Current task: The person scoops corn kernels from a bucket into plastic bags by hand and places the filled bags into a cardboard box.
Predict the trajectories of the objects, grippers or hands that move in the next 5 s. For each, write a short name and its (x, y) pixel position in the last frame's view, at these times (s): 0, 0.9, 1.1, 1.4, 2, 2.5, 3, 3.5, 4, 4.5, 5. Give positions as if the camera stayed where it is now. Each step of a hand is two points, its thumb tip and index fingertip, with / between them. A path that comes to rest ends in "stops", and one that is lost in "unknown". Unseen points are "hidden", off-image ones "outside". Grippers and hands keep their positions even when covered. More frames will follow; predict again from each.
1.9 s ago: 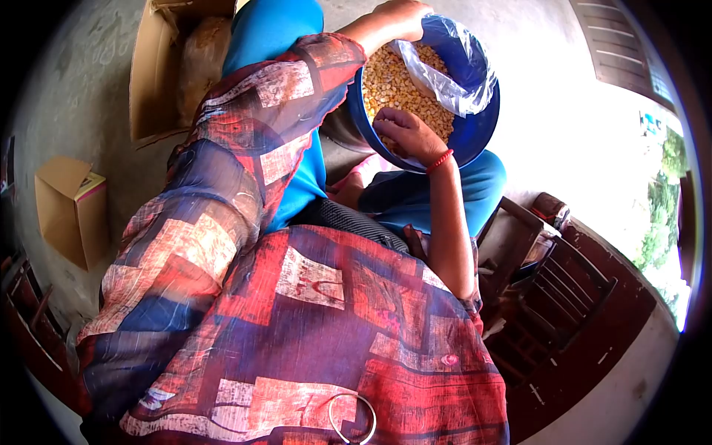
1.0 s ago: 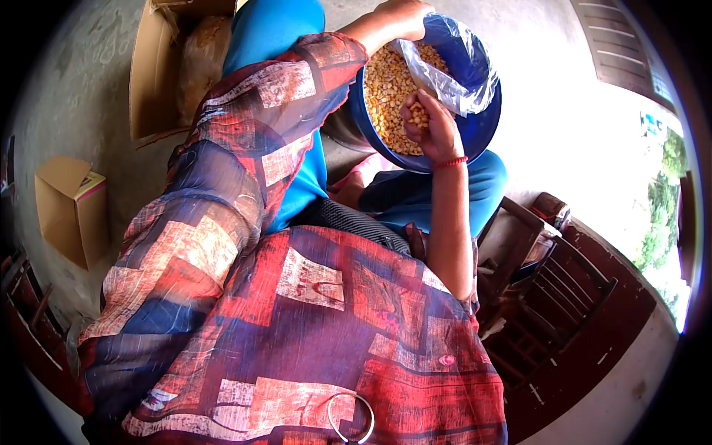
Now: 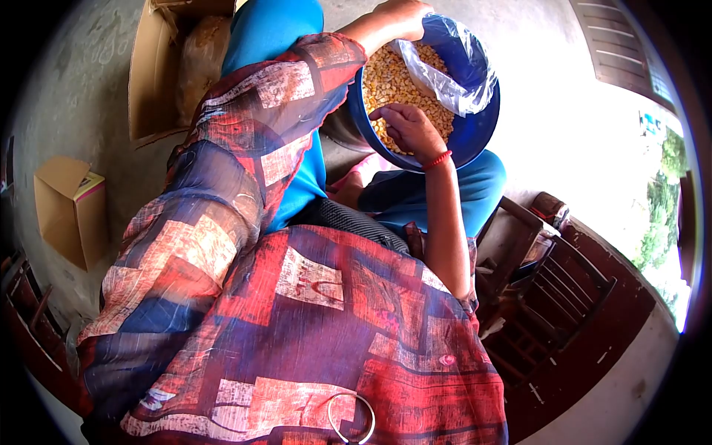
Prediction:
left hand: (419, 29)/(433, 21) (419, 27)/(428, 19) (419, 27)/(428, 20) (419, 27)/(427, 21) (415, 28)/(435, 19) (410, 24)/(431, 14) (408, 24)/(425, 12) (409, 27)/(417, 11) (408, 27)/(416, 13) (404, 30)/(412, 14) (422, 35)/(422, 15)
right hand: (383, 110)/(373, 119) (381, 116)/(379, 126) (381, 109)/(378, 123) (445, 73)/(434, 89) (500, 67)/(500, 55) (487, 84)/(474, 82) (501, 88)/(487, 91) (493, 90)/(489, 86) (496, 88)/(487, 87) (496, 88)/(487, 87) (491, 94)/(490, 90)

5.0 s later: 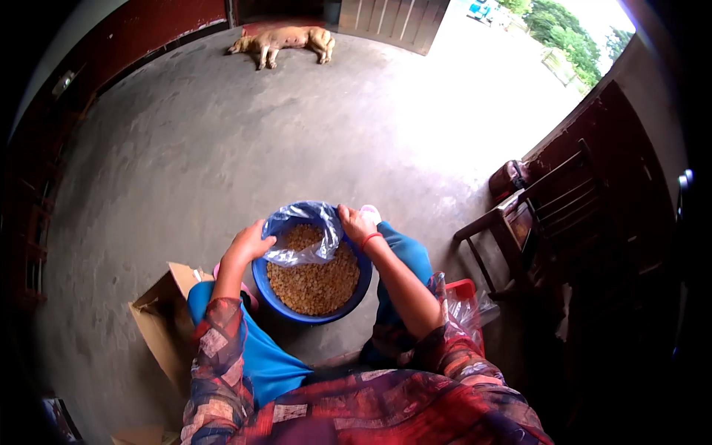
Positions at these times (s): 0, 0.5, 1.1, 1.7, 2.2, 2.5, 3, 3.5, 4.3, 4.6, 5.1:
handful of corn kernels: hidden hidden hidden hidden hidden hidden (296, 245) hidden hidden (325, 290) (321, 246)
left hand: (273, 239)/(265, 224) (266, 236)/(267, 221) (273, 231)/(270, 215) (303, 257)/(312, 243) (313, 271)/(328, 250) (312, 266)/(323, 256) (310, 271)/(323, 261) (323, 269)/(324, 264) (321, 262)/(318, 257) (318, 262)/(322, 255) (318, 277)/(311, 276)
right hand: (343, 217)/(342, 213) (339, 201)/(334, 198) (297, 305)/(294, 300) (299, 305)/(304, 312) (316, 294)/(320, 300) (326, 288)/(329, 290) (288, 225)/(286, 225) (333, 286)/(339, 290) (307, 303)/(311, 301) (308, 284)/(315, 295) (317, 232)/(311, 238)

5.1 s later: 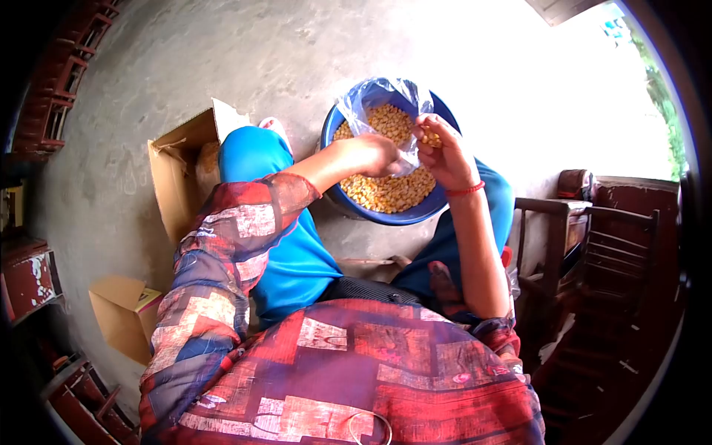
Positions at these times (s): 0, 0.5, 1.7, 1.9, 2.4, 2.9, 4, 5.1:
handful of corn kernels: (431, 138) hidden hidden (388, 196) (415, 183) (420, 114) hidden hidden
left hand: (398, 170)/(387, 166) (398, 166)/(393, 161) (396, 155)/(401, 151) (390, 156)/(394, 151) (414, 142)/(409, 140) (402, 164)/(400, 162) (383, 157)/(386, 154) (401, 142)/(403, 141)
right hand: (432, 121)/(423, 123) (440, 119)/(430, 122) (375, 195)/(377, 194) (376, 190)/(378, 197) (407, 164)/(400, 182) (417, 91)/(407, 96) (393, 178)/(390, 166) (418, 153)/(418, 174)

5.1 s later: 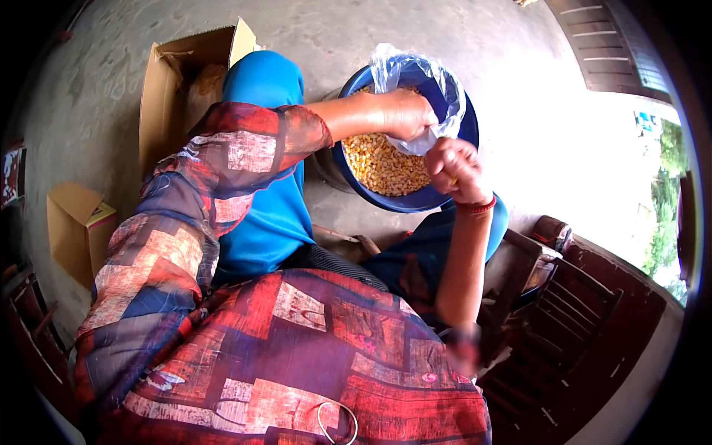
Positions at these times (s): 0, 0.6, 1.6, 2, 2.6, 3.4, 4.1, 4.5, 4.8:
handful of corn kernels: hidden hidden hidden (404, 177) (438, 106) (408, 149) (388, 177) (405, 178) (439, 121)
left hand: (423, 130)/(424, 130) (399, 156)/(399, 153) (395, 141)/(403, 141) (411, 135)/(410, 128) (425, 158)/(433, 149) (418, 135)/(424, 134) (434, 136)/(427, 132) (425, 149)/(418, 141) (419, 162)/(411, 152)
right hand: (448, 149)/(438, 169) (435, 95)/(425, 94) (363, 172)/(368, 166) (391, 160)/(393, 173) (455, 80)/(438, 83) (378, 164)/(381, 142) (380, 159)/(375, 164) (398, 155)/(392, 171) (443, 98)/(430, 105)

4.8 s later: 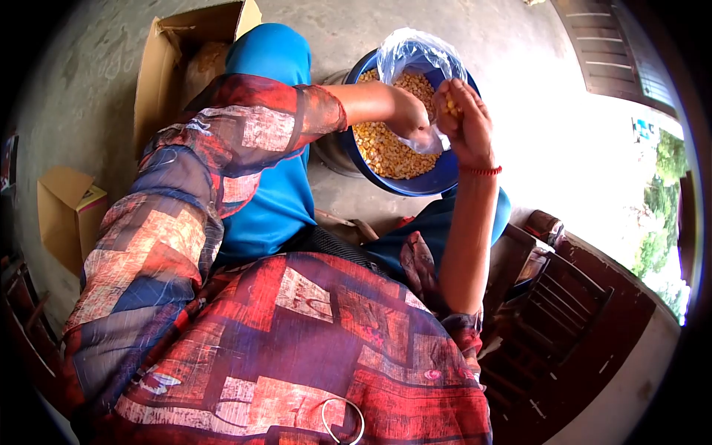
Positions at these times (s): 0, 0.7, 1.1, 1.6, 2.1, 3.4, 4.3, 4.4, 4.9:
clear plastic bag: (419, 87) (427, 100) (428, 109) (421, 95) (424, 88) (426, 92) stops
handful of corn kernels: (452, 106) hidden hidden hidden hidden hidden hidden hidden (406, 144)
left hand: (427, 146)/(417, 136) (414, 137)/(403, 126) (445, 102)/(446, 102) (418, 39)/(419, 35) (434, 31)/(430, 27) (399, 59)/(406, 53) (397, 68)/(410, 54) stops
right hand: (457, 84)/(445, 90) (453, 122)/(454, 103) (456, 120)/(457, 100) (460, 106)/(466, 80) (457, 85)/(466, 70) (477, 97)/(478, 85) (369, 150)/(376, 150) (380, 139)/(380, 147) (407, 122)/(399, 138)

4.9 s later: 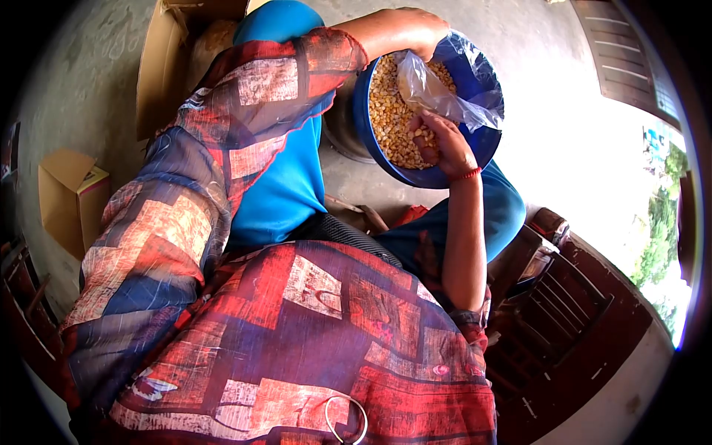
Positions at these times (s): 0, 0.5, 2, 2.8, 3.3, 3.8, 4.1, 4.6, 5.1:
handful of corn kernels: (424, 135) (498, 83) (437, 129) (454, 77) (436, 104) (417, 132) (433, 127) (476, 87) hidden
right hand: (426, 112)/(417, 128) (508, 61)/(496, 64) (444, 110)/(429, 117) (511, 76)/(493, 61) (387, 130)/(390, 122) (422, 114)/(408, 115) (445, 114)/(430, 115) (504, 85)/(481, 68) (393, 128)/(390, 118)

